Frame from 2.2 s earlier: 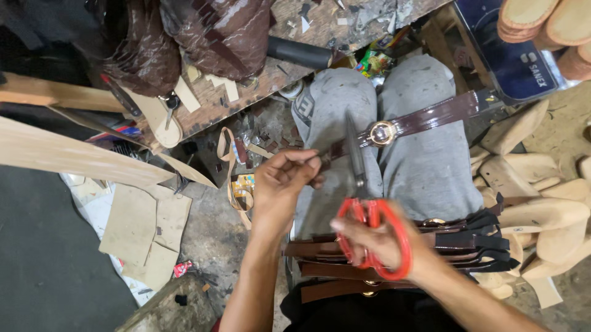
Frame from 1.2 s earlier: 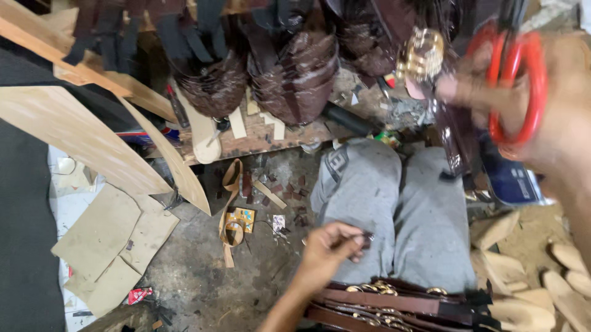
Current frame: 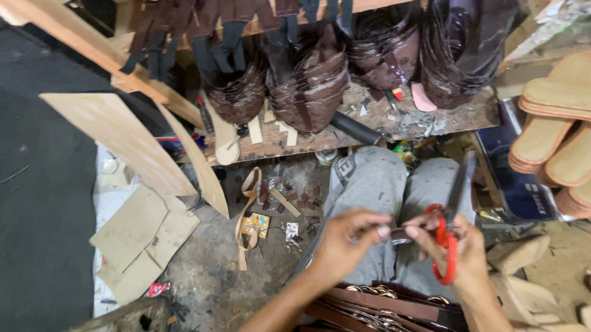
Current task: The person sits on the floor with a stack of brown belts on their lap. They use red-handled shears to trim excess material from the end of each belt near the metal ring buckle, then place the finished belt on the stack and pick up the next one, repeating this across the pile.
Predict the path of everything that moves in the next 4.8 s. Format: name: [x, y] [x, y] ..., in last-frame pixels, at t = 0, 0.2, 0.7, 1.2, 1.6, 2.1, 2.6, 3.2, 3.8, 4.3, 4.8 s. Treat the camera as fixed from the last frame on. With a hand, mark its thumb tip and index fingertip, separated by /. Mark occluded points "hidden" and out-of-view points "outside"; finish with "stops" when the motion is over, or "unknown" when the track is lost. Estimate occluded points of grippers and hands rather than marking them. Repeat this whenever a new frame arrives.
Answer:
red-handled shears: [449, 224] [471, 216] [488, 223] [469, 228] [474, 224] [510, 221] [495, 213] [446, 297] [435, 135] [399, 136] [399, 136]
small brown leather piece: [401, 235] [416, 229] [424, 229] [409, 231] [409, 229] [450, 214] [451, 225] [455, 228] stops
left hand: [381, 228]/[384, 216] [303, 153]/[306, 140] [408, 226]/[414, 214] [400, 238]/[405, 223] [378, 233]/[383, 220] [267, 226]/[262, 213] [304, 247]/[306, 228] [326, 289]/[320, 277] [331, 283]/[330, 264] [329, 283]/[333, 274] [346, 278]/[351, 272]
right hand: [416, 231]/[429, 228] [428, 223]/[444, 220] [434, 227]/[452, 227] [423, 227]/[446, 225] [426, 226]/[447, 224] [463, 217]/[486, 223] [465, 219]/[490, 215] [462, 320]/[456, 295] [433, 157]/[450, 139] [379, 193]/[378, 169] [472, 323]/[456, 284]

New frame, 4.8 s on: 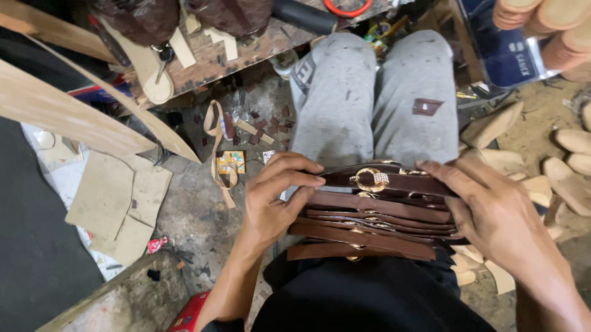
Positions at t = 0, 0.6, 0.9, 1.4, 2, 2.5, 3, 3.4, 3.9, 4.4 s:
brown belt with gold ring: [399, 168] [401, 167] [413, 157] [390, 139] [390, 139] [390, 139] [390, 139] [390, 139] [390, 139] hidden
brown belt with gold ring: hidden [363, 168] [374, 164] [371, 181] [393, 139] [389, 141] [389, 141] [389, 141] [389, 141] hidden
brown belt with gold ring: [369, 180] [349, 183] [349, 183] [349, 183] [349, 183] [349, 185] [389, 139] stops
left hand: [315, 189]/[317, 181] [319, 173]/[316, 149] [318, 173]/[321, 162] [316, 181]/[316, 170] [333, 154]/[333, 138] [306, 191]/[301, 166] [325, 146]/[327, 135] [319, 154]/[314, 134] [319, 163]/[315, 137] [330, 158]/[325, 129]
right hand: [445, 199]/[428, 167] [409, 179]/[413, 156] [421, 162]/[430, 152] [386, 193]/[381, 158] [416, 153]/[420, 129] [401, 197]/[401, 176] [447, 155]/[451, 140] [421, 160]/[429, 142] [378, 211]/[379, 192] [400, 154]/[397, 126]

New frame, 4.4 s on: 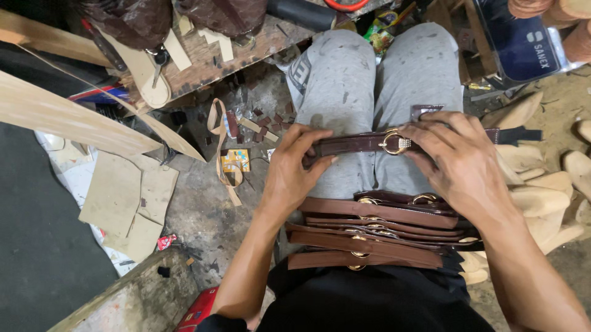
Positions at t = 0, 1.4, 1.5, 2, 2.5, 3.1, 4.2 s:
small brown leather piece: [426, 111] [426, 111] [428, 121] [365, 107] [327, 114] [322, 121] [325, 119]
brown belt with gold ring: [394, 142] [357, 185] stops
left hand: [335, 161]/[330, 131] [336, 109]/[331, 87] [333, 114]/[330, 100] [319, 121]/[323, 108] [318, 125]/[325, 112] [317, 128]/[324, 115] [318, 130]/[324, 116]
right hand: [409, 157]/[405, 128] [432, 123]/[440, 87] [425, 139]/[433, 106] [381, 122]/[379, 106] [347, 118]/[338, 106] [341, 137]/[332, 121] [346, 136]/[334, 110]

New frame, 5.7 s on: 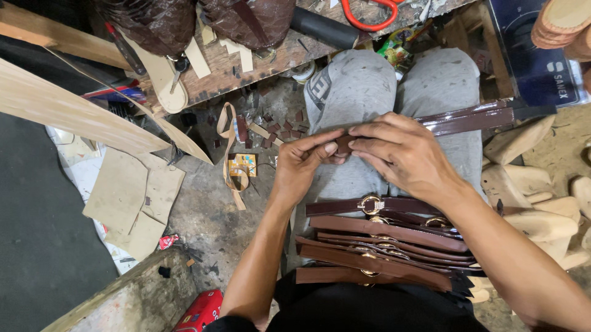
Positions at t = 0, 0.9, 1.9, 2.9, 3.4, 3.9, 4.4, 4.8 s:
red-handled shears: [367, 7] [367, 7] [367, 7] [367, 7] outside [417, 1] [407, 216] [368, 187]
small brown leather piece: [344, 144] [351, 143] [346, 140] [347, 117] [347, 113] [347, 113] [343, 112] [337, 133]
brown belt with gold ring: [411, 124] [412, 125] [410, 123] [403, 113] [398, 111] [398, 113] [397, 112] [397, 125]
brown belt with gold ring: [411, 128] [412, 130] [410, 130] [408, 114] [403, 110] [402, 110] [400, 112] [397, 129]
left hand: [334, 146]/[340, 132] [339, 146]/[339, 133] [339, 144]/[340, 131] [344, 121]/[338, 103] [343, 114]/[341, 102] [345, 112]/[341, 101] [341, 113]/[335, 101] [330, 134]/[324, 122]
right hand: [359, 158]/[352, 146] [360, 156]/[357, 128] [353, 154]/[343, 120] [355, 115]/[344, 73] [351, 9]/outside [416, 36]/[431, 25] [401, 210]/[390, 210] [361, 213]/[354, 207]

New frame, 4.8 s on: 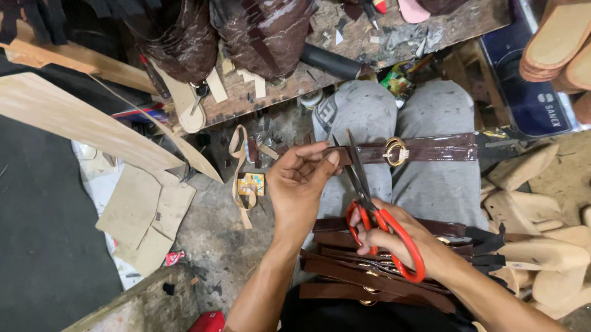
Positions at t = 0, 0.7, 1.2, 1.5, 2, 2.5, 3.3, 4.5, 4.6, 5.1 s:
red-handled shears: [368, 207] [367, 205] [366, 203] [366, 204] [405, 170] [425, 124] outside [438, 141] [447, 147] [504, 158]
small brown leather piece: [340, 157] [336, 161] [335, 167] [337, 170] [300, 169] [255, 179] [311, 173] [389, 161] [397, 167] [423, 167]
brown belt with gold ring: [395, 150] [388, 155] [385, 155] [370, 150] [370, 150] [370, 133] outside hidden hidden hidden
brown belt with gold ring: [395, 154] [389, 157] [386, 159] [376, 161] [377, 158] [372, 139] outside hidden hidden hidden
brown belt with gold ring: [383, 228] [383, 228] [383, 228] [383, 228] [383, 228] [383, 228] [383, 228] [383, 228] [383, 228] [399, 194]
left hand: [333, 157]/[328, 146] [328, 161]/[325, 151] [329, 167]/[323, 158] [332, 171]/[327, 162] [294, 169]/[287, 162] [248, 177]/[243, 172] [306, 171]/[300, 163] [292, 186]/[283, 172] [306, 209]/[301, 196] [347, 188]/[349, 178]
right hand: [362, 233]/[356, 227] [355, 219]/[368, 230] [357, 221]/[363, 226] [359, 225]/[365, 229] [403, 191]/[416, 181] [408, 142]/[416, 114] outside [402, 165]/[420, 149] [409, 167]/[429, 153] [442, 168]/[473, 156]

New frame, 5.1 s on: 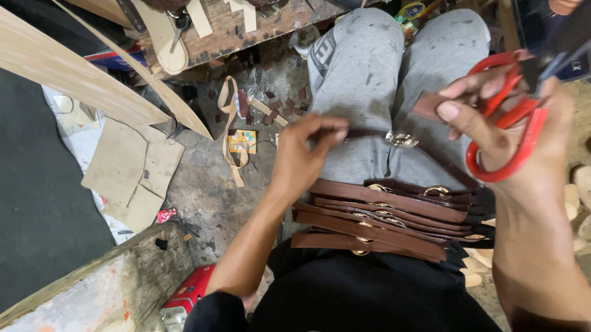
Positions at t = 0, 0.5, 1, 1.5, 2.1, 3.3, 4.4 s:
red-handled shears: [528, 85] [577, 96] outside [541, 86] [411, 70] [362, 103] [404, 206]
small brown leather piece: [429, 106] [470, 108] [533, 113] [450, 100] [369, 97] hidden [349, 102]
brown belt with gold ring: [399, 139] [416, 106] [416, 106] [410, 108] [409, 106] [405, 113] [412, 106]
brown belt with gold ring: [379, 196] [383, 196] [424, 102] [415, 101] [408, 104] [404, 111] [412, 102]
left hand: [343, 134]/[345, 122] [357, 201]/[364, 182] [392, 125]/[390, 112] [330, 87]/[329, 70] [337, 103]/[342, 89] [330, 103]/[340, 107] [340, 102]/[339, 87]
right hand: [451, 106]/[489, 90] [494, 116]/[537, 106] [548, 122]/[572, 114] [467, 99]/[507, 95] [379, 94]/[400, 75] [369, 119]/[381, 95] [399, 241]/[385, 236]

